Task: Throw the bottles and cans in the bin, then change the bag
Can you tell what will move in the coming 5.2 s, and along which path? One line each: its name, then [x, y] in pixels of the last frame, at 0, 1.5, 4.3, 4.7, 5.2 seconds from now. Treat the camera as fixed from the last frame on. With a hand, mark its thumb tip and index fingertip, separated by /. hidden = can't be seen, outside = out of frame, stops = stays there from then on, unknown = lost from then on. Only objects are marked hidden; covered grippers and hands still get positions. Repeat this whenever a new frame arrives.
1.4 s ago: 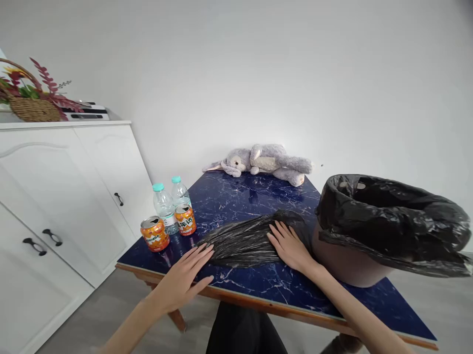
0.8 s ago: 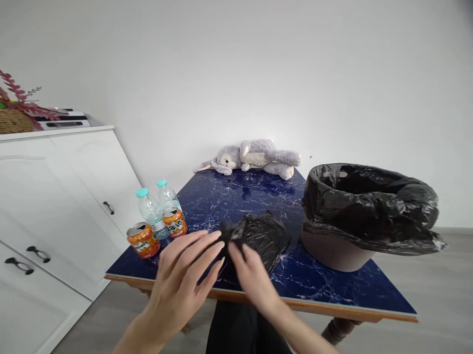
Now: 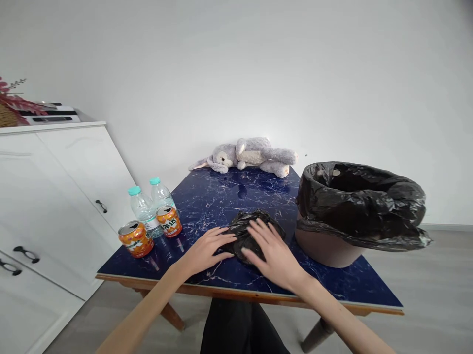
spare black trash bag: [255, 234] [302, 202] stops
mauve plastic waste bin: [336, 236] [336, 236] [287, 239] [247, 241] [247, 241]
black bin liner bag: [358, 205] [358, 205] [297, 208] [246, 212] [246, 212]
left hand: [234, 255]/[240, 240] [211, 256]/[217, 237] [210, 255]/[215, 241] [210, 253]/[215, 240] [147, 251]/[147, 243]
right hand: [245, 251]/[246, 227] [228, 266]/[235, 242] [308, 243]/[300, 233] [276, 256]/[272, 240] [283, 254]/[280, 240]

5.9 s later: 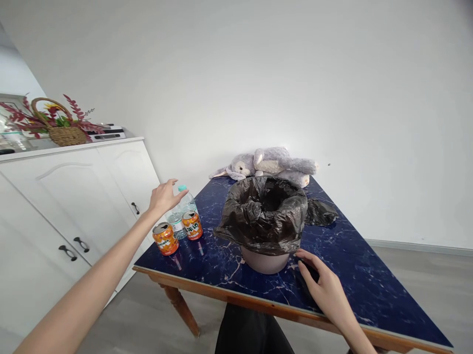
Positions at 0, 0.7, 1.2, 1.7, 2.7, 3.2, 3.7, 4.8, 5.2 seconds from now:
clear bottle with teal cap: [187, 204] [202, 160] [266, 186] [244, 204] hidden hidden hidden hidden hidden
clear bottle with teal cap: [174, 219] [174, 219] [174, 219] [174, 219] [178, 160] [274, 185] hidden hidden hidden
orange soda can: [192, 226] [192, 226] [192, 226] [192, 226] [192, 226] [192, 226] [192, 226] [255, 195] [255, 203]
left hand: [187, 190]/[178, 182] [189, 148]/[183, 136] [262, 176]/[269, 159] [250, 197]/[249, 208] [168, 160]/[165, 139] [264, 180]/[271, 166] [217, 182]/[220, 184] [251, 202]/[260, 185] [186, 227]/[180, 212]
right hand: [301, 262]/[296, 254] [300, 261]/[294, 255] [301, 175]/[297, 170] [263, 184]/[263, 176] [259, 176]/[263, 181] unknown

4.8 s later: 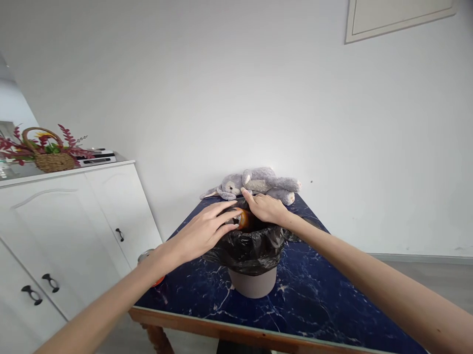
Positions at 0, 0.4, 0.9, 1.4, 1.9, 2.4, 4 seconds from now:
black bin liner bag: [250, 247] [250, 247] [250, 247] [250, 247] [250, 247] [249, 237] [240, 204]
orange soda can: [152, 270] [152, 270] [173, 204] [251, 217] [239, 220] [239, 220] hidden
left hand: [236, 227]/[244, 210] [177, 254]/[171, 238] [167, 207]/[163, 191] [256, 211]/[260, 199] [200, 222]/[203, 225] [212, 210]/[208, 206] [213, 183]/[220, 193]
right hand: [248, 201]/[243, 192] [246, 200]/[241, 192] [244, 192]/[245, 195] unknown

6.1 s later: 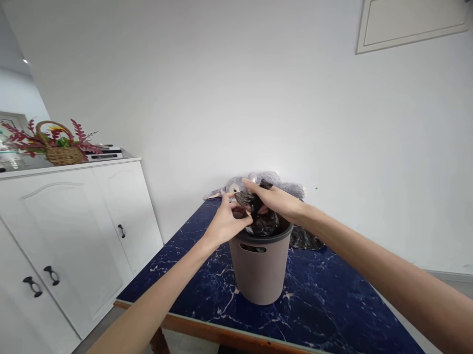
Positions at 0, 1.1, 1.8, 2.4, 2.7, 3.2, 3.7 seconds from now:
black bin liner bag: [260, 216] [257, 216] [259, 218] [256, 220] [256, 218] [259, 226] [260, 225]
left hand: [253, 219]/[245, 200] [249, 196]/[252, 201] [252, 195]/[245, 207] [253, 187]/[255, 210] [253, 190]/[252, 197] [242, 197]/[240, 203] [244, 201]/[236, 210]
right hand: [243, 182]/[244, 202] [260, 194]/[264, 194] [254, 200]/[261, 201] [265, 196]/[265, 205] [266, 199]/[265, 207] [296, 241]/[311, 250] [287, 218]/[303, 226]

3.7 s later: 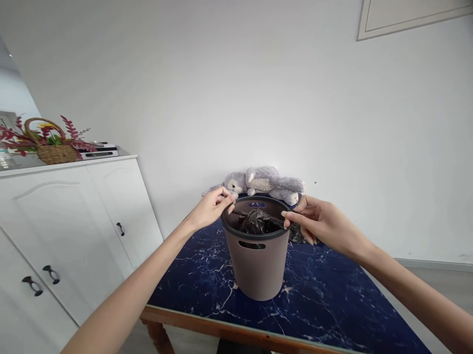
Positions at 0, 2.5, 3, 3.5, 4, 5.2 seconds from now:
black bin liner bag: [256, 221] [342, 286] stops
left hand: [240, 196]/[232, 206] [207, 261]/[207, 270] [204, 259]/[204, 266] stops
right hand: [285, 213]/[301, 221] [408, 287]/[390, 276] [395, 279]/[380, 269] [396, 281]/[384, 275] [397, 280]/[385, 276] [396, 282]/[385, 280]

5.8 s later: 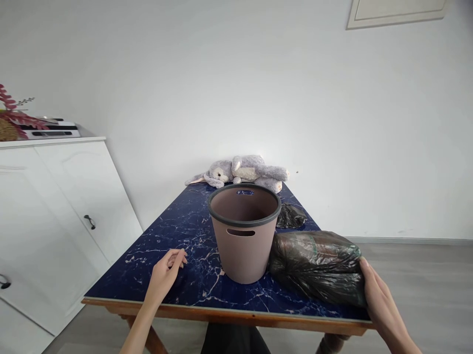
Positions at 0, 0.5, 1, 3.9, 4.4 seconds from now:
spare black trash bag: [291, 216] [291, 216] [288, 212] [308, 197] hidden
left hand: [186, 251]/[186, 259] [186, 252]/[186, 260] [186, 252]/[185, 261] [373, 326]/[336, 324] unknown
right hand: [362, 259]/[354, 256] [324, 208]/[317, 222] [291, 209]/[290, 208] unknown

